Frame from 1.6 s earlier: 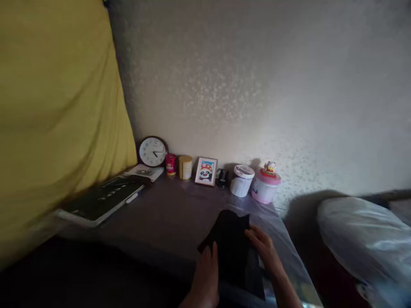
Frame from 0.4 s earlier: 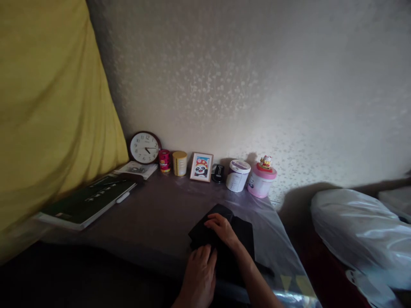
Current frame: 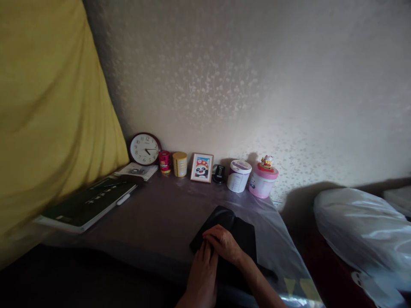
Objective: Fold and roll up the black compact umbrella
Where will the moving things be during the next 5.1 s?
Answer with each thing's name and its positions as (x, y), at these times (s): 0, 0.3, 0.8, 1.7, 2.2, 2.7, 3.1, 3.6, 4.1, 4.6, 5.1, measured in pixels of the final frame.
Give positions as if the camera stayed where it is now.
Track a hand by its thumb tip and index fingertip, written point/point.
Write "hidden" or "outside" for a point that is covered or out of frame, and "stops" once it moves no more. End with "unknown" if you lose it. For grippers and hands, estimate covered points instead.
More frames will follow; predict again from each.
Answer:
left hand: (214, 280)/(216, 246) (211, 280)/(217, 245) (209, 270)/(217, 243) (204, 286)/(212, 244) (205, 281)/(209, 250) (217, 269)/(219, 245) (212, 272)/(216, 243) (215, 272)/(216, 242) (210, 281)/(213, 241) (201, 276)/(209, 237) (204, 278)/(210, 240)
right hand: (207, 236)/(202, 237) (213, 227)/(209, 228) unknown

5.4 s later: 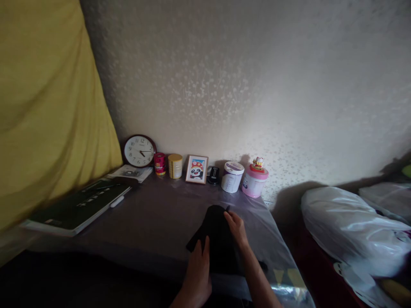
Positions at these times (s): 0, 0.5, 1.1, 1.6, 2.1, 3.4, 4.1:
left hand: (199, 276)/(206, 239) (198, 276)/(201, 249) (199, 269)/(208, 242) (198, 278)/(207, 242) (195, 278)/(207, 241) (197, 280)/(207, 244) (203, 273)/(211, 245)
right hand: (225, 213)/(224, 213) (207, 215)/(205, 217) (204, 232)/(199, 232) (209, 211)/(205, 213) (243, 223)/(241, 224) (216, 210)/(215, 210) (205, 227)/(199, 227)

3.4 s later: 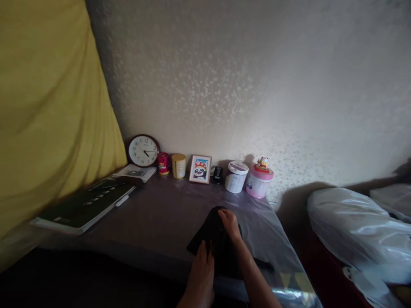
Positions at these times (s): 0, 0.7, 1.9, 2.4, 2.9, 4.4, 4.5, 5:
left hand: (202, 281)/(211, 244) (207, 274)/(216, 246) (196, 264)/(197, 224) (201, 266)/(202, 236) (204, 279)/(206, 239) (214, 276)/(216, 249) (211, 279)/(217, 247) (209, 283)/(217, 247)
right hand: (220, 211)/(219, 210) (209, 228)/(203, 227) (245, 218)/(240, 216) unknown

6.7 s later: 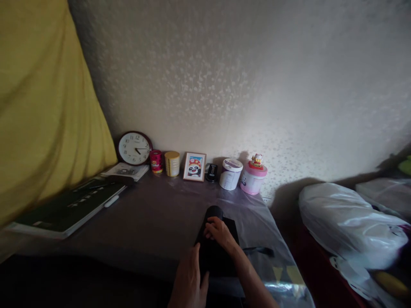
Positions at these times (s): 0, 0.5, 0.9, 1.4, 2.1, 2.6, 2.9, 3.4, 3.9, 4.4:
left hand: (202, 270)/(201, 247) (208, 259)/(211, 259) (202, 267)/(210, 244) (199, 267)/(209, 242) (198, 280)/(206, 243) (197, 276)/(205, 245) (198, 277)/(202, 245) (200, 275)/(207, 249) (201, 276)/(204, 246) (201, 272)/(205, 245)
right hand: (207, 225)/(206, 221) (205, 230)/(201, 230) (204, 231)/(200, 235) (222, 207)/(219, 205) (227, 233)/(227, 229) (209, 227)/(210, 220) (204, 228)/(202, 229) (203, 236)/(198, 237) (208, 212)/(204, 214) (236, 231)/(234, 232)

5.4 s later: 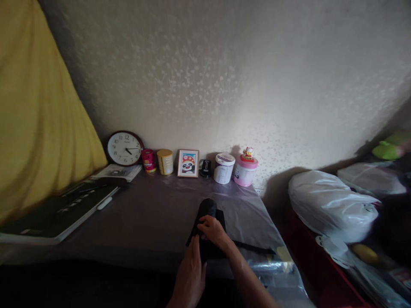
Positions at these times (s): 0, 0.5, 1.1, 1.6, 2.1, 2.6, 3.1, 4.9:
left hand: (197, 262)/(199, 236) (198, 262)/(201, 240) (198, 262)/(198, 238) (198, 261)/(199, 236) (199, 260)/(199, 236) (198, 259)/(196, 237) (196, 256)/(194, 237) (194, 255)/(191, 234)
right hand: (200, 227)/(198, 222) (201, 231)/(195, 230) (204, 203)/(200, 204) (226, 216)/(222, 217) (220, 222)/(214, 217) (214, 222)/(207, 213) (203, 219)/(199, 220) (212, 221)/(207, 217)

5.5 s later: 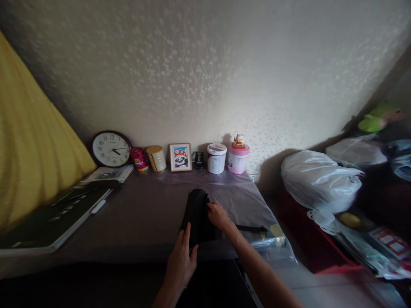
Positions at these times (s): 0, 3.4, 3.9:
left hand: (193, 243)/(188, 224) (206, 258)/(198, 232) (206, 261)/(195, 231)
right hand: (212, 210)/(207, 210) (201, 205)/(202, 202) (201, 205)/(202, 203)

